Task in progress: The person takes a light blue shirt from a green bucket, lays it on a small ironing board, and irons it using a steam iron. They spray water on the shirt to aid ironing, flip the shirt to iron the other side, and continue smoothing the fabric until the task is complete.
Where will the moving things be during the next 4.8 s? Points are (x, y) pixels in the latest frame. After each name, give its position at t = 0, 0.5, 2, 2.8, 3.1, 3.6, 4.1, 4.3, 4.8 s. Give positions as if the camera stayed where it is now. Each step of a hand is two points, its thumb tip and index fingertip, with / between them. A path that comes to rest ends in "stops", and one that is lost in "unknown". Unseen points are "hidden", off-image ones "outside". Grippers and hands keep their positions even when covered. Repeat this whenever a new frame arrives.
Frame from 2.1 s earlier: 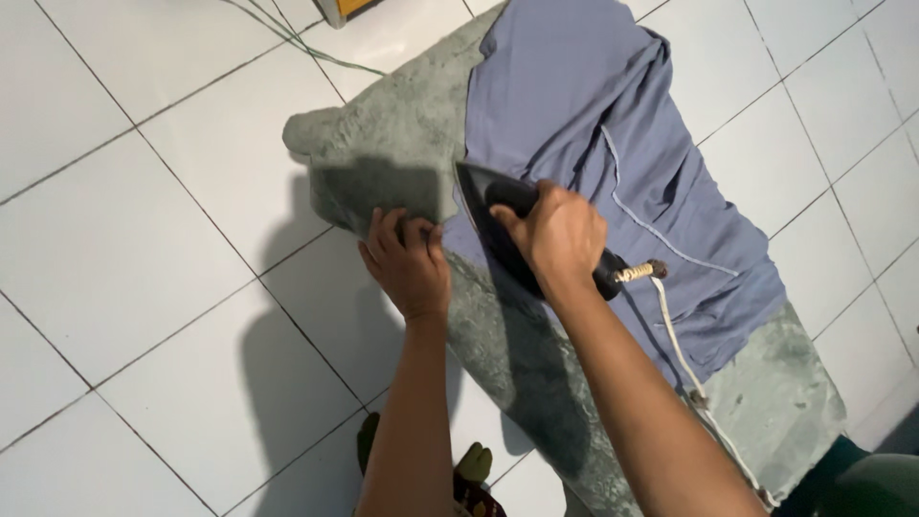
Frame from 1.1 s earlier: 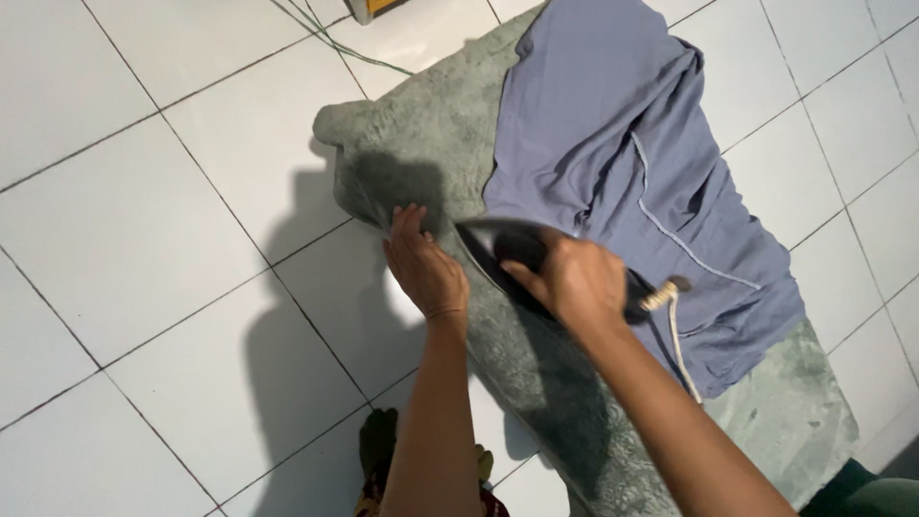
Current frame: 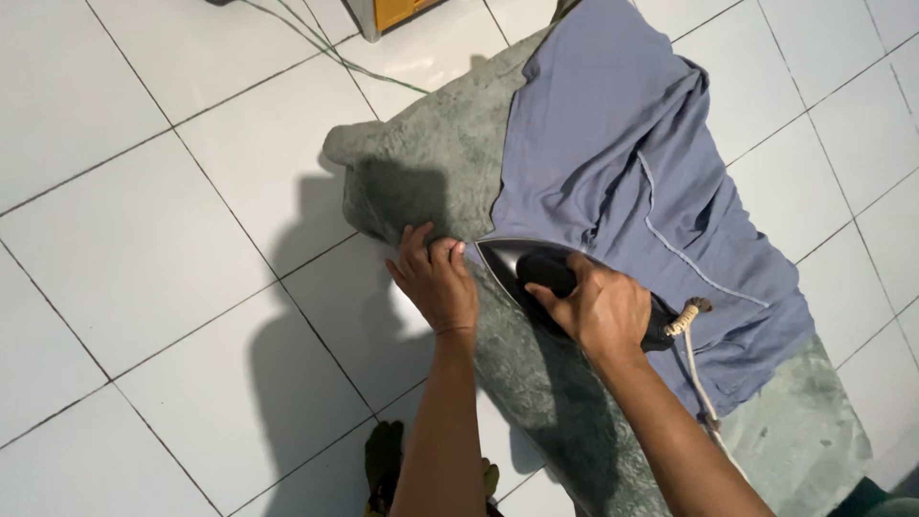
black clothes iron: (570, 289) (561, 281) (560, 256) (688, 378) (711, 414) (723, 397) (738, 382) (743, 397) (691, 347)
light blue shirt: (646, 208) (645, 210) (657, 212) (674, 223) (679, 235) (679, 228) (667, 215) (671, 214) (691, 211)
left hand: (462, 244)/(453, 248) (461, 245)/(450, 249) (458, 240)/(450, 247) (461, 242)/(448, 251) (463, 239)/(451, 251) (459, 238)/(452, 246) (455, 233)/(441, 245) (465, 230)/(443, 240) (486, 231)/(466, 240)
right hand: (529, 293)/(569, 273) (526, 265)/(568, 252) (532, 246)/(572, 237) (650, 365)/(687, 356) (679, 412)/(709, 399) (692, 385)/(720, 374) (710, 364)/(738, 360) (710, 382)/(739, 374) (647, 342)/(674, 328)

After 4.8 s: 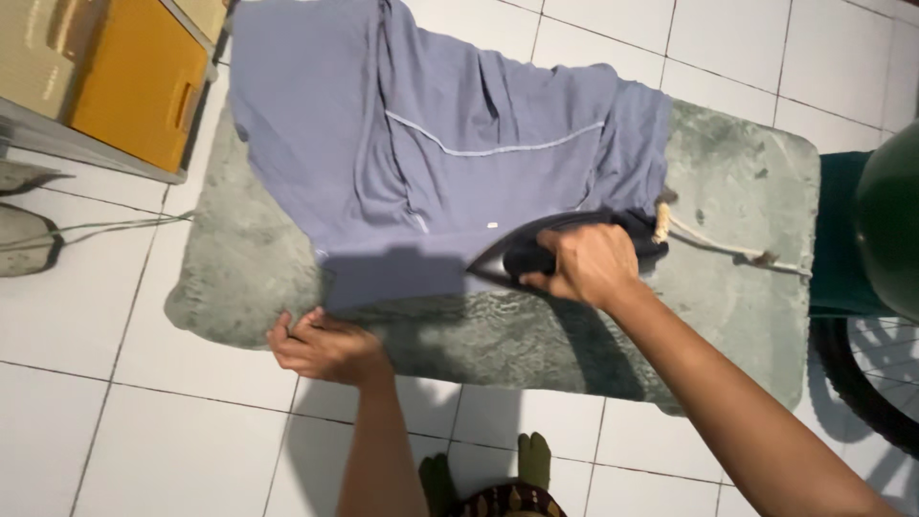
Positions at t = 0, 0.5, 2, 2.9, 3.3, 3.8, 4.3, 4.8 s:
black clothes iron: (566, 253) (459, 240) (615, 258) (626, 249) (386, 260) (405, 272) (388, 284) (387, 275)
light blue shirt: (442, 161) (440, 155) (445, 143) (415, 144) (378, 160) (350, 171) stops
left hand: (310, 308)/(316, 318) (309, 305)/(310, 316) (306, 307)/(304, 318) (296, 315)/(297, 325) (296, 319)/(295, 328) (248, 292)/(231, 271) (260, 292)/(250, 261) (254, 291)/(249, 262)
right hand: (522, 280)/(543, 245) (416, 251)/(442, 226) (577, 296)/(598, 264) (588, 279)/(614, 244) (342, 278)/(373, 253) (368, 309)/(398, 276) (342, 296)/(378, 266) (349, 286)/(385, 253)

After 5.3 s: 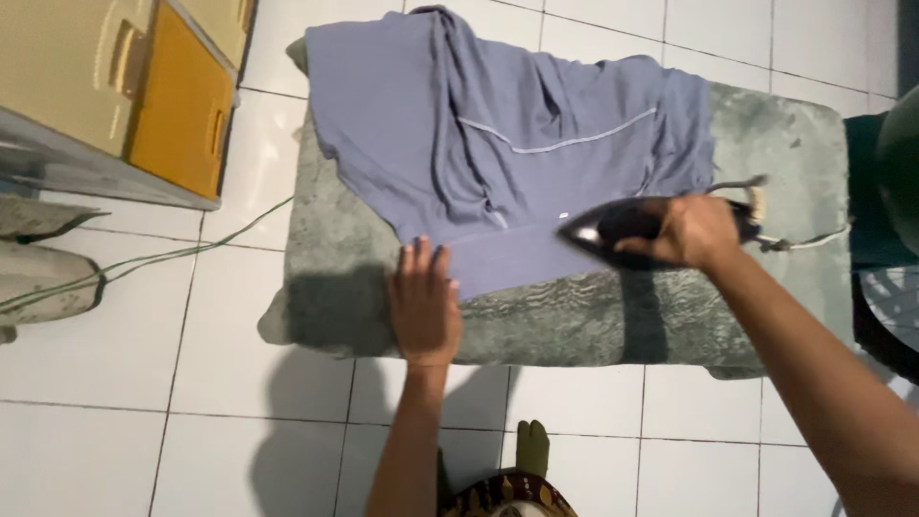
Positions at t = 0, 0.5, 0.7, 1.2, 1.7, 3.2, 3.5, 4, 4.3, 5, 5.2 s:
black clothes iron: (653, 231) (621, 228) (603, 228) (731, 228) (732, 225) (544, 229) (495, 244) (513, 235) (674, 236) (762, 230) (793, 207)
left hand: (450, 280)/(441, 247) (484, 279)/(467, 242) (484, 281)/(470, 243) (480, 284)/(465, 247) (470, 292)/(449, 254) (371, 290)/(358, 273) (371, 290)/(356, 274) (364, 297)/(350, 275) (391, 292)/(371, 269) (648, 278)/(646, 240) (643, 278)/(645, 240)
right hand: (622, 254)/(643, 216) (574, 257)/(595, 224) (563, 248)/(593, 221) (681, 257)/(706, 224) (676, 242)/(703, 213) (517, 279)/(533, 243) (468, 285)/(486, 251) (477, 256)/(504, 231) (621, 231)/(656, 212) (730, 202)/(765, 220) (774, 183)/(797, 202)

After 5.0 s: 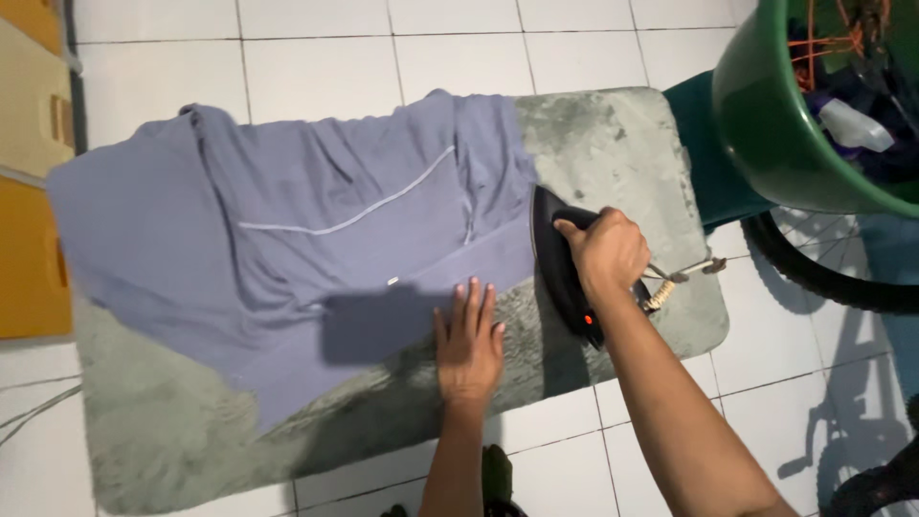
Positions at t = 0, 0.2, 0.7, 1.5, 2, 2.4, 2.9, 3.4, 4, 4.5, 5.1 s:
black clothes iron: (574, 263) (595, 234) (674, 147) (679, 191) (678, 185) (650, 201) stops
light blue shirt: (309, 244) (309, 244) (309, 244) (309, 244) (309, 244) (322, 242) (324, 195) outside hidden outside outside
left hand: (503, 324)/(488, 285) (496, 326)/(484, 287) (483, 338)/(476, 302) (368, 366)/(323, 385) (323, 387)/(304, 405) (307, 372)/(298, 379) (218, 271)/(197, 249) unknown
right hand: (558, 227)/(598, 237) (593, 199)/(623, 211) (734, 178)/(696, 170) (729, 225)/(696, 208) (725, 222)/(701, 206) (710, 248)/(709, 241) (578, 319)/(590, 298) (584, 308)/(610, 250) unknown

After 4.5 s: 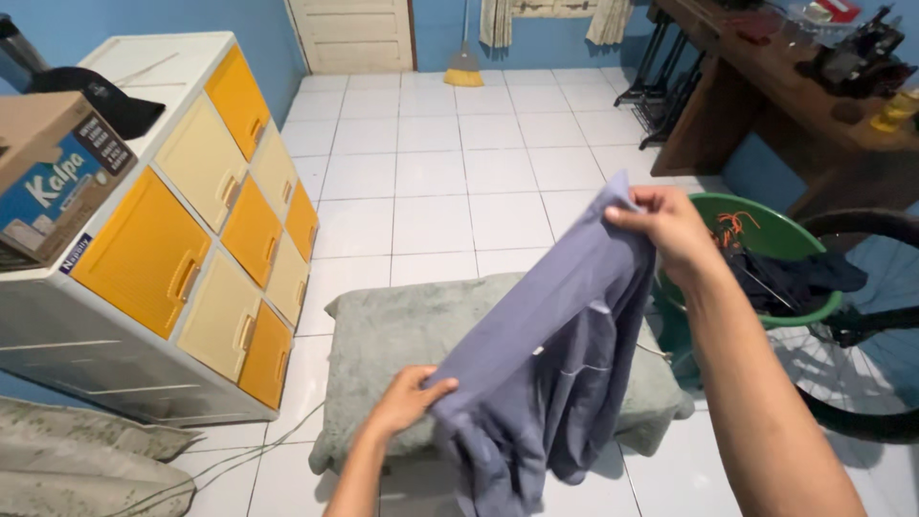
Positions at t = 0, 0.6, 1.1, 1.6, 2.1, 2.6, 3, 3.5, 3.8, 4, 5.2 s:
light blue shirt: (553, 352) (517, 418) (489, 350) (483, 312) (471, 353) (463, 407) (468, 397) (462, 391) (467, 390) (465, 385) (470, 378)
left hand: (457, 381)/(458, 383) (529, 358)/(522, 315) (466, 238)/(472, 227) (348, 163)/(346, 154) (332, 371)/(342, 356) (375, 406)/(376, 388) (419, 353)/(423, 333) (458, 356)/(461, 341) (437, 362)/(431, 348) (420, 364)/(412, 355) (292, 327)/(297, 314)
right hand: (608, 218)/(603, 208) (517, 339)/(517, 327) (551, 415)/(555, 391) (666, 249)/(662, 242) (585, 384)/(580, 375) (556, 407)/(552, 403) (532, 348)/(529, 335) (528, 339)/(532, 337) (575, 361)/(579, 355) (610, 345)/(607, 339) (671, 337)/(661, 332)

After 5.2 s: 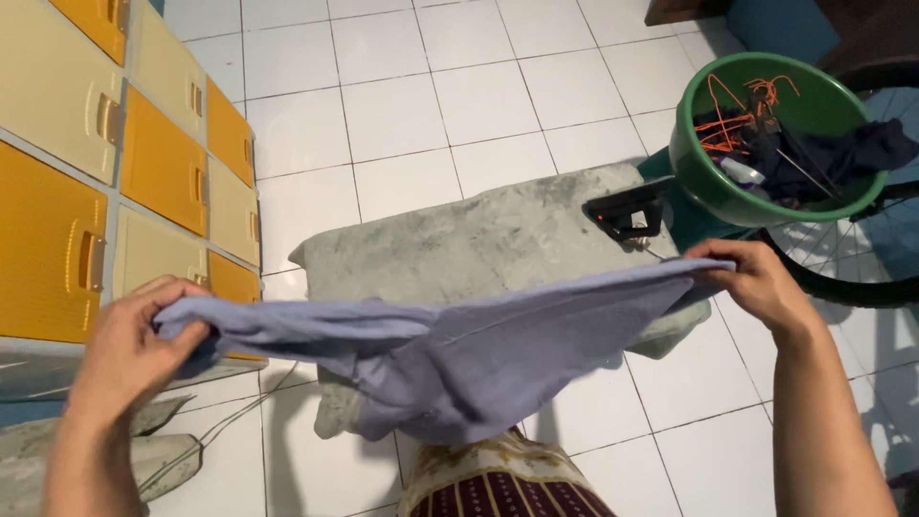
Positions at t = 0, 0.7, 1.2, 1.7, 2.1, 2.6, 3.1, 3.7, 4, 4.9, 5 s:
light blue shirt: (459, 352) (481, 482) (515, 510) (498, 353) (463, 307) (467, 299) (477, 321) (492, 320) (484, 317) stops
left hand: (204, 325)/(209, 303) outside (247, 507)/(233, 438) (325, 302)/(307, 233) (304, 227)/(306, 175) (348, 211)/(330, 166) (357, 428)/(355, 403) (404, 402)/(403, 407) (412, 432)/(405, 411) (289, 440)/(290, 426) (295, 440)/(298, 423)
right hand: (699, 275)/(686, 268) (724, 441)/(715, 432) (811, 345)/(782, 334) (682, 261)/(675, 250) (627, 230)/(616, 216) (542, 201)/(537, 194) (569, 297)/(561, 283) (611, 341)/(634, 337) (591, 344)/(613, 338) (690, 287)/(697, 296) (695, 292)/(701, 300)

